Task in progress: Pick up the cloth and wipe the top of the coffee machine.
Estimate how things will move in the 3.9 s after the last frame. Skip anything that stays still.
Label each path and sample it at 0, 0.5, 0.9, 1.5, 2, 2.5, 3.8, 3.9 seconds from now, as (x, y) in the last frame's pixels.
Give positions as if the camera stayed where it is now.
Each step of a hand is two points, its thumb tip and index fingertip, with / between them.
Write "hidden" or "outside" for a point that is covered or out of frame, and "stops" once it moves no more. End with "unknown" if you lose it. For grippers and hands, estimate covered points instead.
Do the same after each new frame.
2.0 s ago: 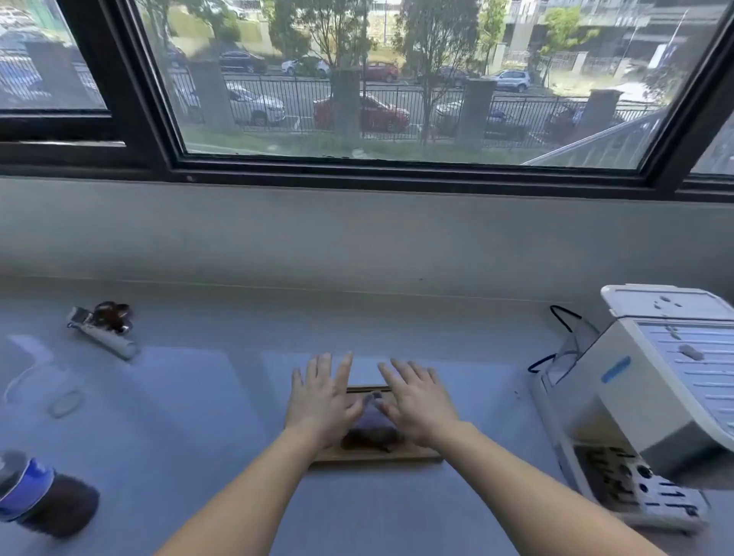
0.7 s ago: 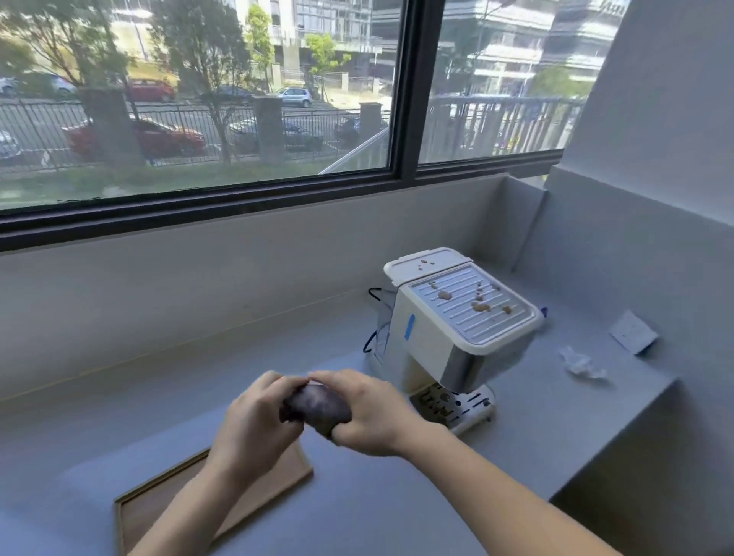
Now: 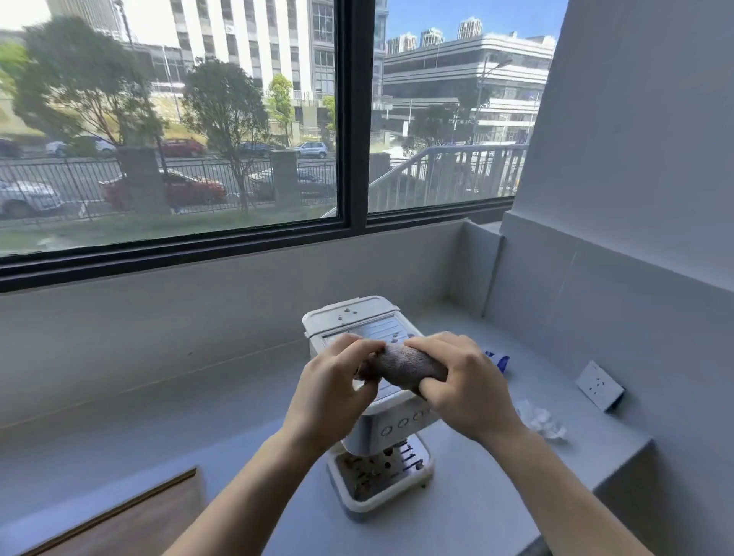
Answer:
gray-brown cloth: (404, 366) (423, 372) (430, 369) (446, 355) (431, 347) (426, 336) (411, 337) (407, 338)
left hand: (373, 378)/(384, 346) (392, 389)/(393, 361) (380, 390)/(366, 374) (376, 388)/(370, 382) stops
right hand: (427, 383)/(402, 345) (427, 392)/(404, 347) (427, 378)/(424, 360) (435, 356)/(438, 350) (425, 339)/(420, 341) (420, 331)/(417, 335) (408, 335)/(404, 338) (405, 340)/(402, 339)

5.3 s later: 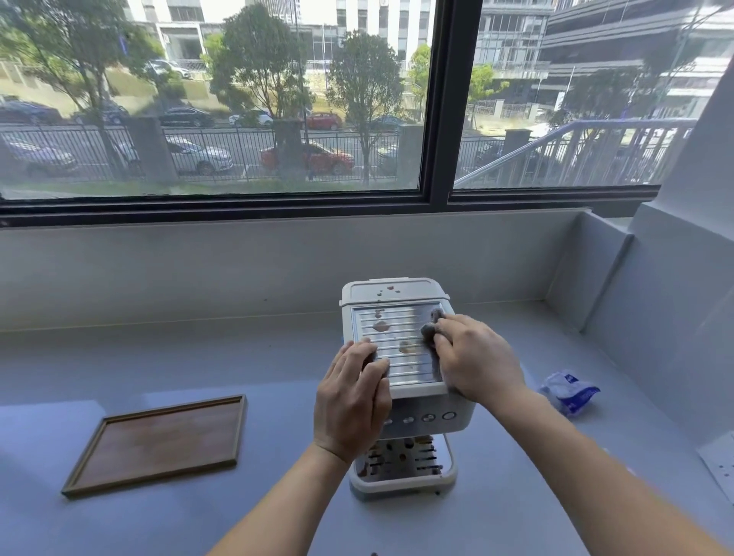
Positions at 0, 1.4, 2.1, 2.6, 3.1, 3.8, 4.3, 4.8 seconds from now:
gray-brown cloth: (435, 331) (424, 325) (390, 334) (429, 322) (405, 304) (438, 306) (434, 295) (413, 287)
left hand: (377, 369)/(381, 367) (378, 372)/(376, 376) (377, 373)/(376, 376) (378, 372)/(376, 374) (376, 373)/(376, 375) (380, 369)/(378, 376) (396, 363)/(384, 344) (397, 364)/(383, 360)
right hand: (439, 333)/(432, 332) (425, 326)/(425, 328) (394, 338)/(388, 329) (433, 326)/(431, 325) (407, 305)/(405, 298) (438, 310)/(443, 307) (437, 294)/(432, 298) (415, 279)/(412, 284)

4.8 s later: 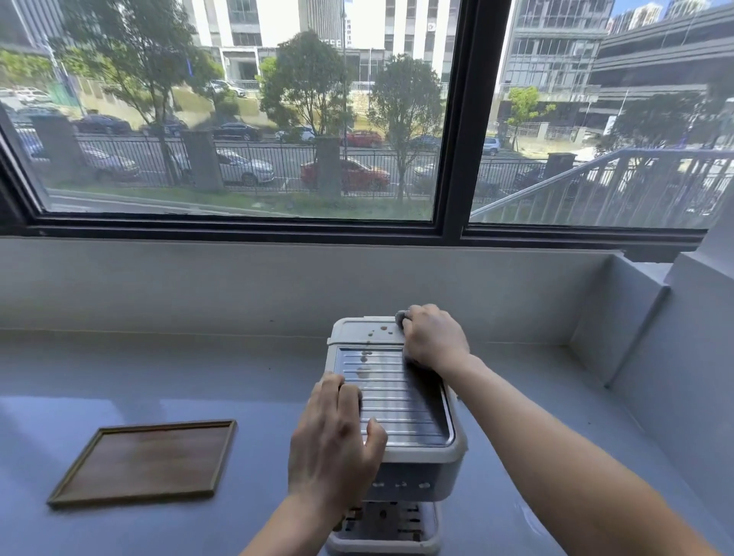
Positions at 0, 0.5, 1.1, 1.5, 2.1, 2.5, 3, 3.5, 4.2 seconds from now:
gray-brown cloth: (407, 329) (413, 342) (396, 328) (400, 327) (387, 337) (392, 374) (394, 376) (397, 410) (375, 377)
left hand: (370, 420)/(357, 412) (369, 423)/(357, 415) (366, 422)/(356, 415) (361, 423)/(357, 415) (361, 425)/(356, 415) (362, 424)/(356, 414) (362, 426)/(354, 416) (396, 440)/(384, 374) (381, 393)/(391, 358)
right hand: (409, 321)/(407, 325) (404, 330)/(398, 322) (396, 319)/(399, 325) (398, 316)/(396, 320) (378, 327)/(365, 319) (392, 378)/(387, 362) (393, 375)/(392, 360) (388, 371)/(383, 350) (405, 401)/(417, 374)

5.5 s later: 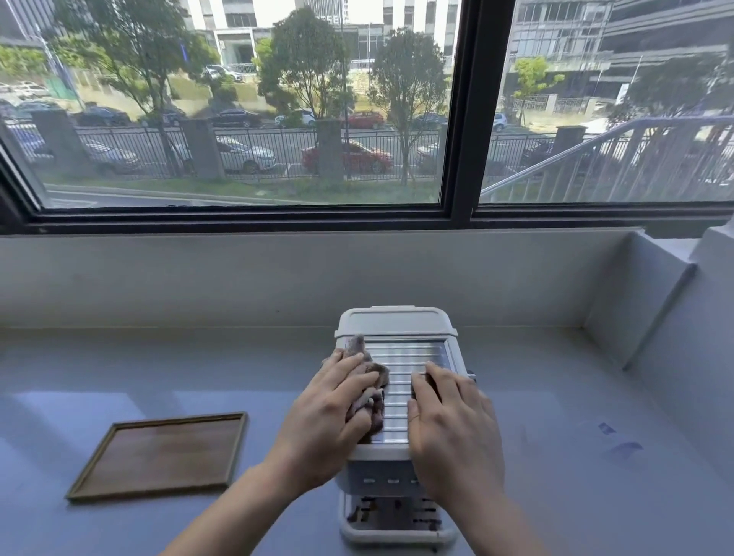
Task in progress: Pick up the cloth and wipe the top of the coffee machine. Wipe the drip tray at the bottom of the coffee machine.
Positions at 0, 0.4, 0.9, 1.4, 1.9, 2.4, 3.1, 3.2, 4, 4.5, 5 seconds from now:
gray-brown cloth: (367, 390) (375, 403) (420, 323) (434, 327) (361, 315) (333, 422) (425, 433) (419, 419) (481, 461) (461, 515) outside
left hand: (365, 406)/(378, 372) (379, 417)/(388, 391) (438, 331)/(433, 313) (437, 336)/(441, 326) (366, 315)/(363, 306) (332, 428)/(333, 396) (414, 409)/(418, 354) (385, 383)/(393, 347) (397, 396)/(400, 377) (391, 403)/(397, 389) (311, 543)/(305, 492)
right hand: (416, 407)/(418, 384) (418, 406)/(424, 377) (438, 402)/(443, 359) (447, 418)/(436, 404) (449, 417)/(433, 403) (441, 407)/(432, 395) (401, 459)/(414, 379) (405, 448)/(408, 397) (490, 462)/(484, 432) (448, 509)/(470, 499) outside

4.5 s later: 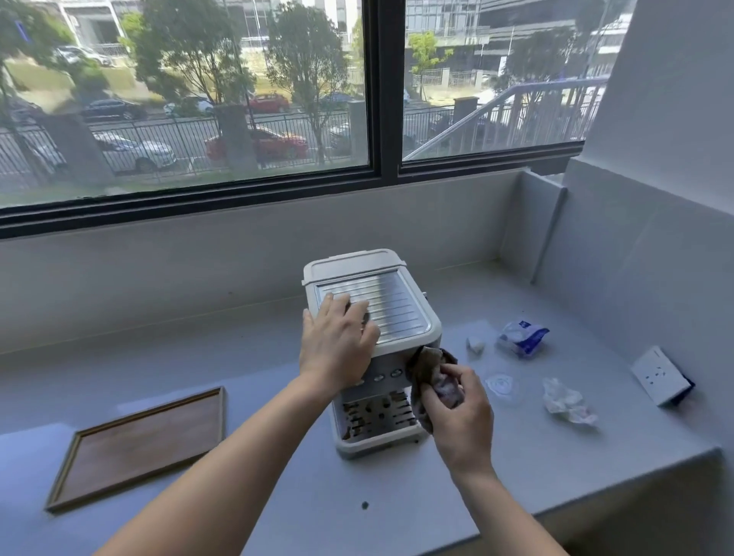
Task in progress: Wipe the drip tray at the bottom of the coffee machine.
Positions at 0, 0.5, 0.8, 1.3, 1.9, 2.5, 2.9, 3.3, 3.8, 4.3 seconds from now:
gray-brown cloth: (434, 385) (373, 469) (362, 490) (435, 448) (452, 434) (429, 426) (418, 424) (409, 430) (415, 432) (418, 417)
left hand: (366, 319)/(367, 311) (318, 456)/(303, 421) (331, 490)/(317, 456) (348, 462)/(326, 434) (346, 463)/(328, 432) (357, 461)/(326, 431) stops
right hand: (424, 386)/(439, 371) (382, 484)/(366, 450) (378, 509)/(362, 491) (453, 472)/(443, 442) (456, 442)/(446, 423) (432, 446)/(430, 411) (427, 441)/(416, 415) (421, 440)/(408, 423) (423, 445)/(417, 417) (432, 426)/(434, 428)

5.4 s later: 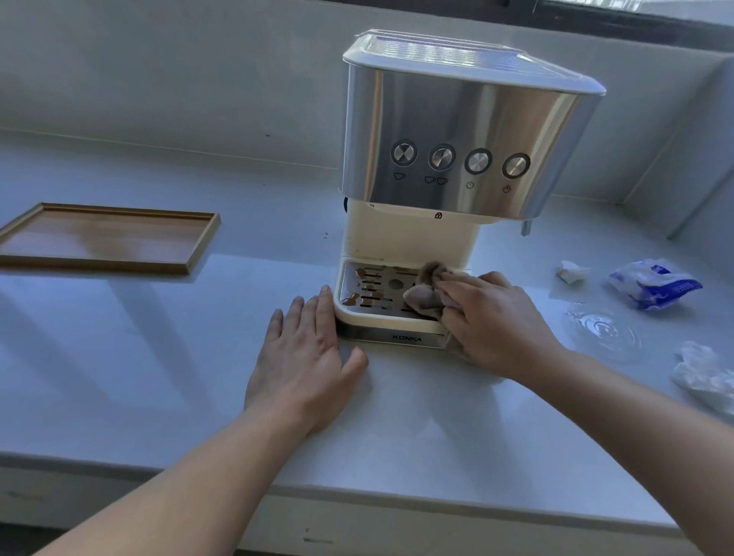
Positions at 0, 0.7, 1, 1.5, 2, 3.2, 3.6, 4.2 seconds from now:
gray-brown cloth: (431, 295) (412, 281) (413, 294) (419, 281) (422, 286) (377, 274) (419, 265) (408, 284)
right hand: (451, 310)/(442, 306) (432, 295)/(433, 298) (428, 313)/(415, 294) (439, 287)/(439, 303) (444, 289)/(422, 285) (388, 265)/(371, 273) (411, 248)/(398, 249) (409, 285)/(392, 271)

